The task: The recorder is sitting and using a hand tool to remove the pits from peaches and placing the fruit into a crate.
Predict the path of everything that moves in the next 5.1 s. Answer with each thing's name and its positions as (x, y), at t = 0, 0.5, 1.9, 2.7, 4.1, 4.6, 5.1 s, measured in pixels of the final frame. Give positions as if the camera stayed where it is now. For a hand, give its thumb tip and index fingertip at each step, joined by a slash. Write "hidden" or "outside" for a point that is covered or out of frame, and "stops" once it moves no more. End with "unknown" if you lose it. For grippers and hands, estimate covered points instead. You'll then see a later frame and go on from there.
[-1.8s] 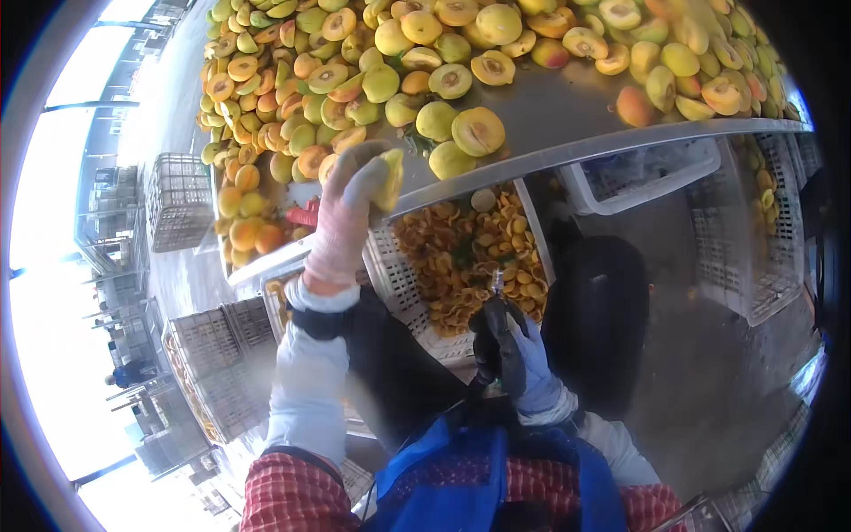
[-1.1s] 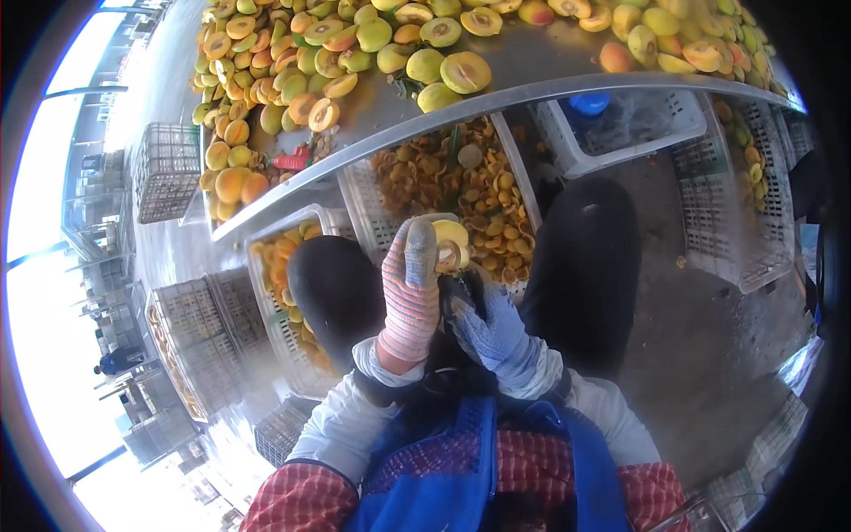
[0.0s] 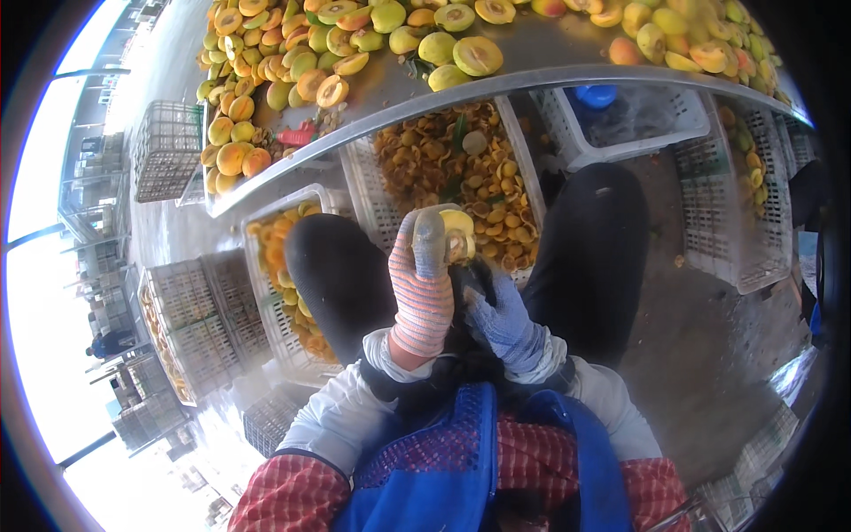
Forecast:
metal pitting tool: (459, 263) (464, 275) (488, 276) (455, 244) (455, 268) (462, 264) (463, 271)
large yellow peach half: (477, 56) (477, 56) (477, 56) (477, 56) (441, 248) (449, 242) (453, 248)
left hand: (433, 220)/(448, 213) (444, 226)/(457, 226) (420, 218)/(455, 232) (435, 86)/(419, 70) (411, 241)/(438, 228) (419, 229)/(444, 227) (425, 229)/(444, 229)
right hand: (453, 292)/(447, 272) (457, 305)/(448, 279) (503, 261)/(492, 308) (468, 267)/(443, 260) (455, 297)/(462, 271) (455, 296)/(460, 269) (459, 302)/(457, 277)

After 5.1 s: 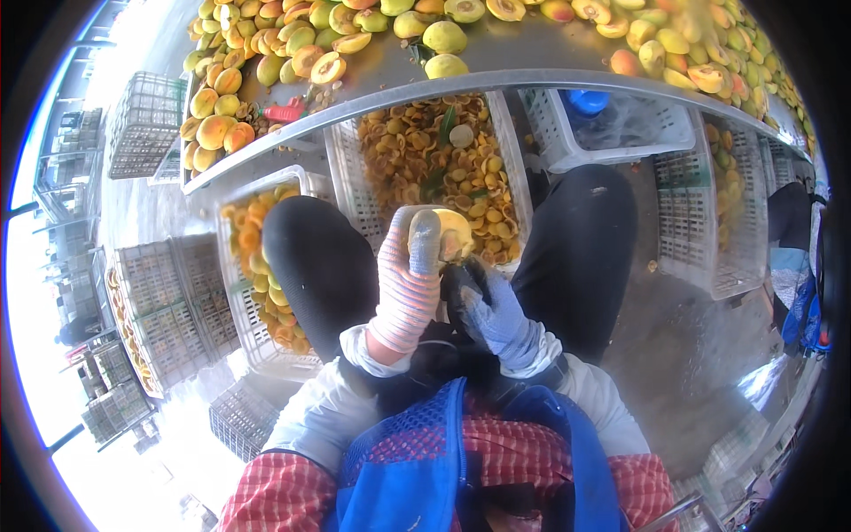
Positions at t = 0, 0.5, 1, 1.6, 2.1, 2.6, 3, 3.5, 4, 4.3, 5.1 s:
metal pitting tool: (453, 261) (446, 270) (447, 271) (457, 265) (460, 260) (447, 286) (445, 293) (455, 289) (456, 257) (447, 244) (430, 231)
large yellow peach half: (449, 235) (433, 247) (432, 250) (446, 243) (453, 240) (445, 255) (450, 263) (456, 261) (331, 260) hidden hidden
orange peach half: (327, 68) (327, 68) (327, 68) (327, 68) (327, 68) (327, 68) (327, 68) (327, 68) (327, 68) (327, 68) (425, 199)
left hand: (422, 214)/(439, 217) (441, 228)/(452, 229) (441, 234)/(450, 237) (457, 229)/(463, 229) (457, 220)/(469, 226) (456, 245)/(468, 240) (426, 240)/(460, 249) (449, 239)/(474, 250) (303, 240)/(335, 235) (255, 211)/(243, 207) (437, 187)/(443, 181)
right hand: (449, 292)/(446, 267) (459, 293)/(433, 279) (453, 294)/(437, 304) (464, 280)/(448, 306) (467, 263)/(447, 303) (463, 278)/(454, 323) (463, 282)/(460, 326) (471, 283)/(471, 326) (474, 261)/(462, 296) (461, 254)/(443, 286) (447, 257)/(435, 234)

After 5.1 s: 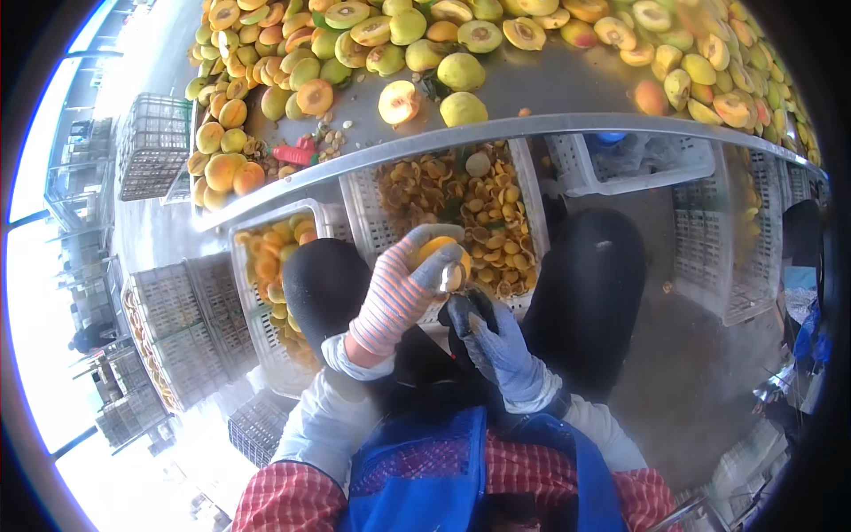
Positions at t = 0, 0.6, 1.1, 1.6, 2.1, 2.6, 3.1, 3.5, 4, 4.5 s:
metal pitting tool: (449, 289) (464, 318) (477, 330) (450, 293) outside outside (458, 6) (582, 22) (507, 242) (447, 332)
orange peach half: (444, 263) (460, 303) (485, 310) hidden hidden hidden hidden hidden hidden hidden
large orange peach half: hidden hidden hidden hidden hidden hidden hidden hidden (466, 270) (443, 312)
left hand: (457, 253)/(462, 240) (443, 280)/(466, 280) (482, 285)/(496, 301) (278, 285)/(275, 279) (276, 63)/(266, 50) outside (392, 26)/(381, 23) (356, 66)/(348, 50) (450, 220)/(474, 223) (408, 301)/(441, 276)
right hand: (466, 317)/(454, 288) (462, 347)/(467, 320) (486, 337)/(455, 374) (461, 319)/(450, 348) (475, 24)/(486, 7) outside (463, 26)/(461, 5) (565, 57)/(569, 30) (474, 294)/(485, 266) (447, 359)/(464, 331)

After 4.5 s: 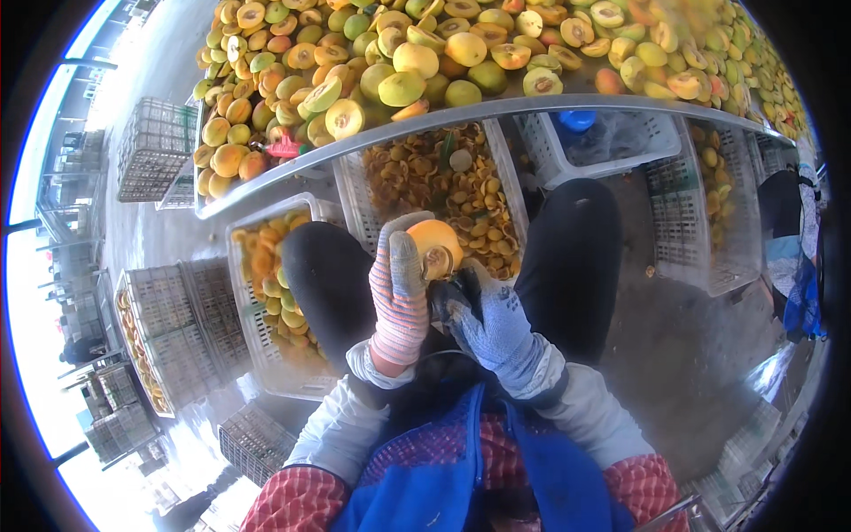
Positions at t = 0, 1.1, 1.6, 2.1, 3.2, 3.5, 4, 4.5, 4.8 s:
metal pitting tool: (437, 277) (454, 284) (450, 296) (456, 289) (459, 292) (459, 296) (467, 276) (456, 278) (468, 252)
large orange peach half: (433, 250) (449, 264) (442, 282) (450, 277) (462, 283) (462, 282) (347, 286) hidden hidden
left hand: (402, 234)/(430, 222) (446, 253)/(453, 239) (453, 267)/(465, 266) (451, 257)/(467, 261) (443, 258)/(473, 262) (441, 258)/(478, 263) (300, 277)/(341, 254) (283, 339)/(284, 334) (281, 320)/(284, 319)
right hand: (439, 301)/(453, 277) (462, 291)/(447, 320) (466, 298)/(452, 325) (464, 295)/(455, 330) (464, 296)/(457, 339) (468, 294)/(466, 337) (486, 277)/(474, 314) (468, 282)/(446, 305) (458, 280)/(442, 282)

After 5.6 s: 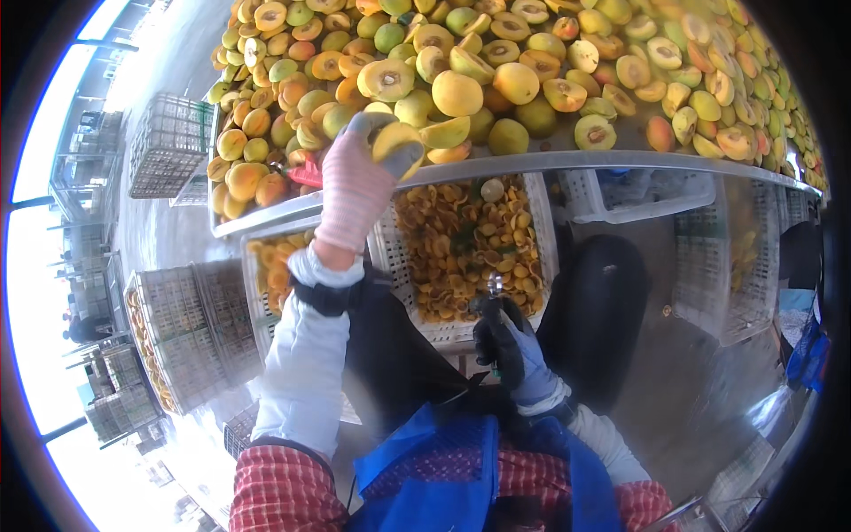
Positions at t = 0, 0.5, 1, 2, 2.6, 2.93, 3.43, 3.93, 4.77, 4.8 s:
metal pitting tool: (496, 289) (470, 322) (479, 344) (465, 305) (507, 263) (478, 296) (522, 269) (525, 273) (478, 328) (477, 328)
pale yellow peach half: (398, 149) (462, 300) (475, 324) hidden hidden hidden hidden hidden hidden hidden
yellow peach half: (350, 156) (350, 156) (350, 156) (348, 160) (429, 209) (526, 268) (508, 275) (488, 284) (475, 309) (474, 309)
left hand: (414, 156)/(387, 129) (451, 285)/(465, 272) (482, 307)/(487, 304) (355, 177)/(328, 159) (393, 178)/(383, 176) (450, 231)/(442, 225) (511, 262)/(498, 253) (482, 281)/(486, 257) (449, 306)/(465, 291) (450, 305)/(466, 292)
right hand: (493, 307)/(480, 308) (472, 343)/(468, 325) (491, 359)/(473, 354) (474, 319)/(455, 334) (498, 301)/(485, 289) (481, 327)/(468, 319) (522, 305)/(501, 291) (504, 299)/(492, 293) (478, 354)/(491, 328) (478, 354)/(489, 328)

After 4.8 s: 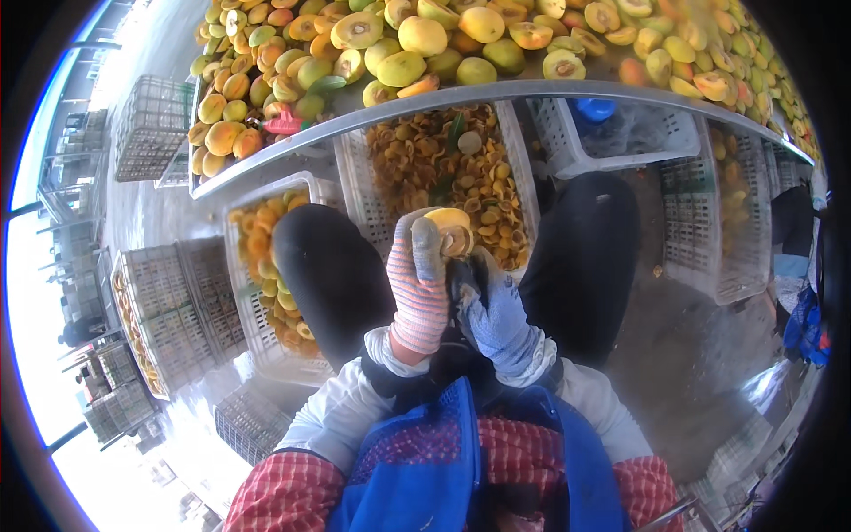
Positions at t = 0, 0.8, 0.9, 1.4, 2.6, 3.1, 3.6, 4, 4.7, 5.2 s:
metal pitting tool: (455, 257) (475, 265) (473, 267) (466, 278) (472, 277) (470, 253) (498, 225) (509, 201) (450, 275) (457, 271)
yellow peach half: (449, 233) (456, 251) (458, 254) (457, 261) (419, 256) hidden hidden hidden hidden hidden
green-skinned peach half: (400, 69) (400, 69) (400, 69) (400, 69) (400, 69) (400, 69) (397, 65) (458, 227) (450, 250) (456, 250)
left hand: (422, 225)/(442, 218) (470, 237)/(471, 225) (472, 242)/(471, 233) (470, 251)/(473, 243) (391, 228)/(425, 237) (262, 219)/(251, 215) (424, 101)/(405, 71) (462, 245)/(444, 187) (438, 228)/(451, 230) (437, 230)/(454, 233)
right hand: (456, 285)/(468, 259) (485, 272)/(464, 316) (485, 275)/(461, 314) (480, 282)/(467, 317) (487, 268)/(476, 312) (474, 260)/(461, 290) (485, 245)/(475, 254) (480, 239)/(472, 233) (448, 300)/(457, 279) (458, 300)/(458, 276)

